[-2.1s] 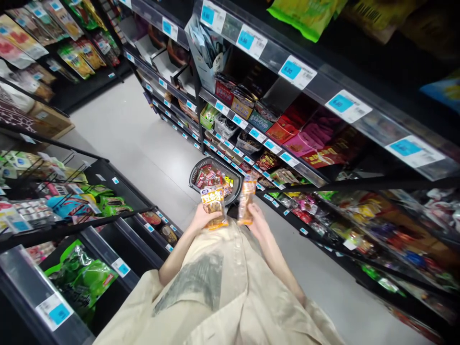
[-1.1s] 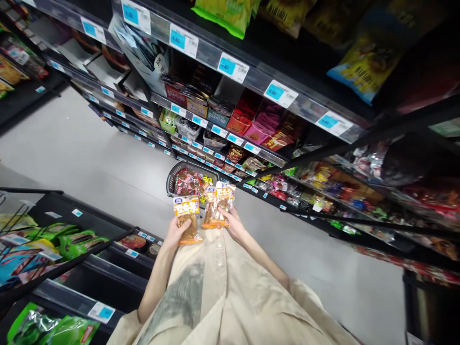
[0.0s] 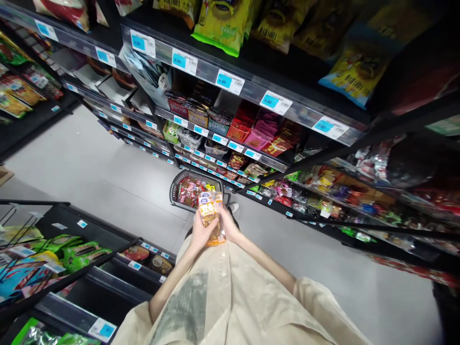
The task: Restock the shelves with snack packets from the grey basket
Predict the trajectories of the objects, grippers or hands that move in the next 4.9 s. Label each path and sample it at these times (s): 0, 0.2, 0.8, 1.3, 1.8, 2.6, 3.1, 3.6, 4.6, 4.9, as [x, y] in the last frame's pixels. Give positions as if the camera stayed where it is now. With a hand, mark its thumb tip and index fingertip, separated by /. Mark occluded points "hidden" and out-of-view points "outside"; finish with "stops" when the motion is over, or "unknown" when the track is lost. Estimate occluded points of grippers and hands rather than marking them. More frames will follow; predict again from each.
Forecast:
orange and white snack packet: [216, 216] [215, 218] [228, 221] [246, 206] [250, 214] [254, 221] [252, 218] [247, 211] [236, 197] [232, 196]
orange and white snack packet: [212, 218] [212, 221] [224, 226] [244, 208] [249, 216] [253, 222] [251, 219] [244, 212] [231, 200] [229, 200]
orange and white snack packet: [209, 219] [209, 224] [220, 230] [243, 210] [248, 218] [253, 224] [250, 220] [242, 214] [227, 203] [225, 204]
left hand: [215, 218]/[203, 208] [217, 226]/[206, 215] [224, 240]/[222, 218] [247, 216]/[243, 198] [236, 201]/[236, 202] unknown
right hand: [215, 204]/[215, 199] [204, 217]/[209, 205] [225, 224]/[222, 216] [243, 213]/[240, 207] [246, 216]/[245, 215] [253, 222]/[250, 222] [250, 218]/[248, 218] unknown

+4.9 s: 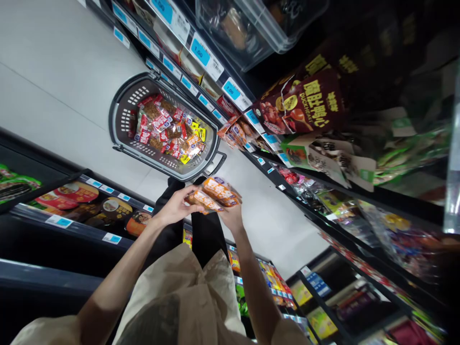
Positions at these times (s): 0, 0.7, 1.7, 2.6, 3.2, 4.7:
orange and white snack packet: [225, 191] [258, 155] [246, 133] [248, 132] [247, 130] hidden
orange and white snack packet: [216, 195] [203, 200] [199, 204] [197, 205] [195, 206] [221, 192]
orange and white snack packet: [205, 199] [198, 208] [196, 211] [195, 211] [193, 213] [200, 197]
left hand: [205, 209]/[204, 194] [198, 209]/[192, 201] [194, 209]/[190, 205] [193, 211]/[191, 206] [189, 213]/[188, 208] [201, 200]/[206, 190]
right hand: [206, 201]/[214, 187] [253, 163]/[253, 155] [246, 140]/[241, 128] [251, 141]/[253, 133] [253, 128]/[252, 127] [215, 196]/[211, 190]

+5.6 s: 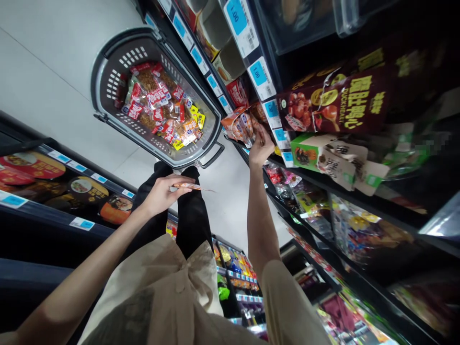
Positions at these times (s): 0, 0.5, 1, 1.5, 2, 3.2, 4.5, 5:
orange and white snack packet: [190, 186] [188, 183] [196, 171] [190, 165] [191, 157] [256, 135] hidden [247, 125]
left hand: [193, 189]/[195, 184] [189, 184]/[191, 181] [185, 179]/[188, 171] [188, 179]/[179, 157] [184, 168]/[185, 173] [186, 191]/[199, 197] [177, 191]/[188, 192] [165, 211]/[162, 202]
right hand: [260, 134]/[255, 125] [258, 123]/[256, 125] [254, 124]/[255, 121] [196, 150]/[200, 145] [207, 133]/[200, 137] [266, 150]/[264, 138] unknown

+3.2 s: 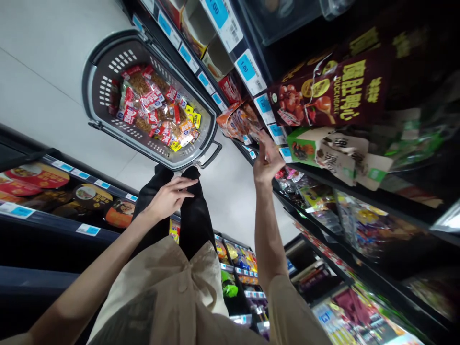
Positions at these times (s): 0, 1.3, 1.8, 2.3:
orange and white snack packet: [252, 132] hidden [244, 122] [244, 122]
left hand: [183, 194]/[197, 199] [175, 194]/[187, 194] [166, 214]/[163, 205] [167, 214]/[157, 195]

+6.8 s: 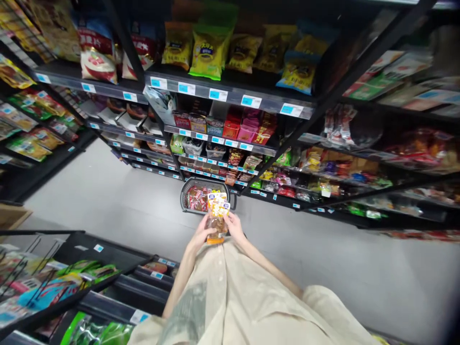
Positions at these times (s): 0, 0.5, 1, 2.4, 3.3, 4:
orange and white snack packet: [222, 217] [235, 219] [227, 226] [223, 216] [231, 224] [253, 188]
orange and white snack packet: [215, 217] [203, 211] [214, 215] [213, 216] [219, 214] [220, 203]
left hand: [216, 228]/[215, 212] [206, 220]/[197, 209] [215, 225]/[211, 211] [217, 225]/[219, 221] [217, 229]/[219, 229] [220, 219]/[222, 218]
right hand: [223, 213]/[219, 212] [238, 212]/[237, 213] [229, 217]/[228, 217] [231, 211]/[233, 208] [239, 223]/[242, 225] [252, 190]/[250, 189]

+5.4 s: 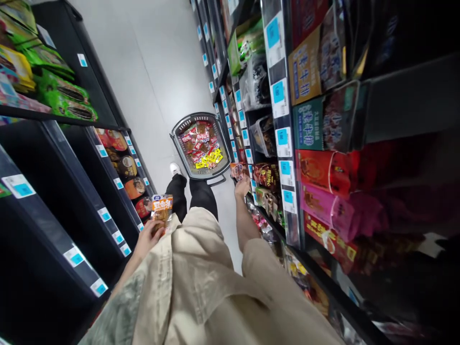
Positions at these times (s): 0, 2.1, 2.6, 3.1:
orange and white snack packet: [161, 211] [192, 186] [215, 193] [219, 200]
left hand: [163, 226]/[163, 224] [188, 203]/[190, 198] [205, 209]/[206, 192] [204, 201]/[206, 198]
right hand: [241, 182]/[244, 173] [210, 193]/[209, 192] [235, 194]/[238, 188] [246, 203]/[237, 197]

